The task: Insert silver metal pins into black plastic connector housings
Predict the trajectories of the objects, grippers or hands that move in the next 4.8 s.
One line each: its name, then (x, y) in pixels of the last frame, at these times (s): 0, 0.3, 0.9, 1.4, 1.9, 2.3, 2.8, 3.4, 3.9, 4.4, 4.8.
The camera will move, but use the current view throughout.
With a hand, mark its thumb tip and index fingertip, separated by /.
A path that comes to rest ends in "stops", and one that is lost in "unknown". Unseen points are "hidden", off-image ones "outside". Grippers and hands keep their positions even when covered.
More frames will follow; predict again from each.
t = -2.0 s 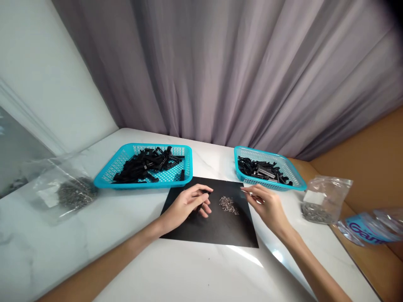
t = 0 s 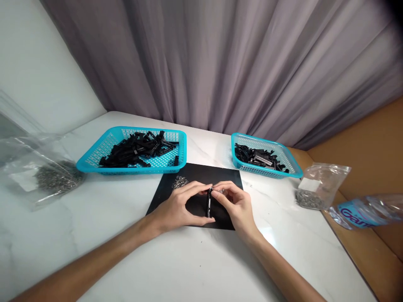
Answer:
black plastic connector housing: (208, 204) (210, 205) (211, 208) (208, 206) (209, 211) (208, 208) (206, 209) (207, 212) (203, 195) (193, 179) (194, 182)
left hand: (212, 219)/(214, 187) (212, 220)/(215, 189) (214, 224)/(214, 192) (212, 221)/(212, 190) (211, 224)/(216, 197) (210, 223)/(213, 196) (208, 224)/(212, 197) (209, 228)/(214, 199) (206, 208)/(206, 181) (200, 189)/(194, 166) (201, 194)/(197, 170)
right hand: (215, 192)/(216, 191) (216, 192)/(214, 193) (219, 196)/(215, 198) (217, 194)/(212, 194) (214, 198)/(217, 197) (225, 188)/(220, 194) (226, 193)/(220, 199) (223, 196)/(214, 203) (234, 189)/(223, 198) (191, 213)/(187, 208) (195, 220)/(189, 209)

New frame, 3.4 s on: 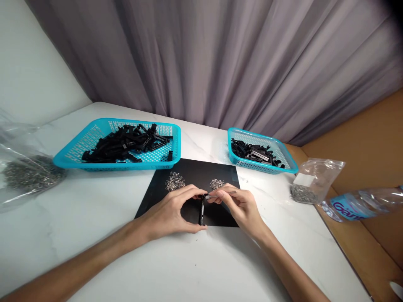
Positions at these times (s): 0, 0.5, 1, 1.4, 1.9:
black plastic connector housing: (201, 211) (197, 193) (187, 176) (188, 179) (194, 192)
left hand: (204, 226)/(209, 197) (201, 206)/(200, 178) (194, 187)/(188, 162) (195, 191)/(191, 167) (198, 203)/(200, 177)
right hand: (219, 193)/(209, 201) (231, 185)/(219, 196) (184, 212)/(181, 207) (189, 219)/(182, 207) (206, 198)/(201, 201)

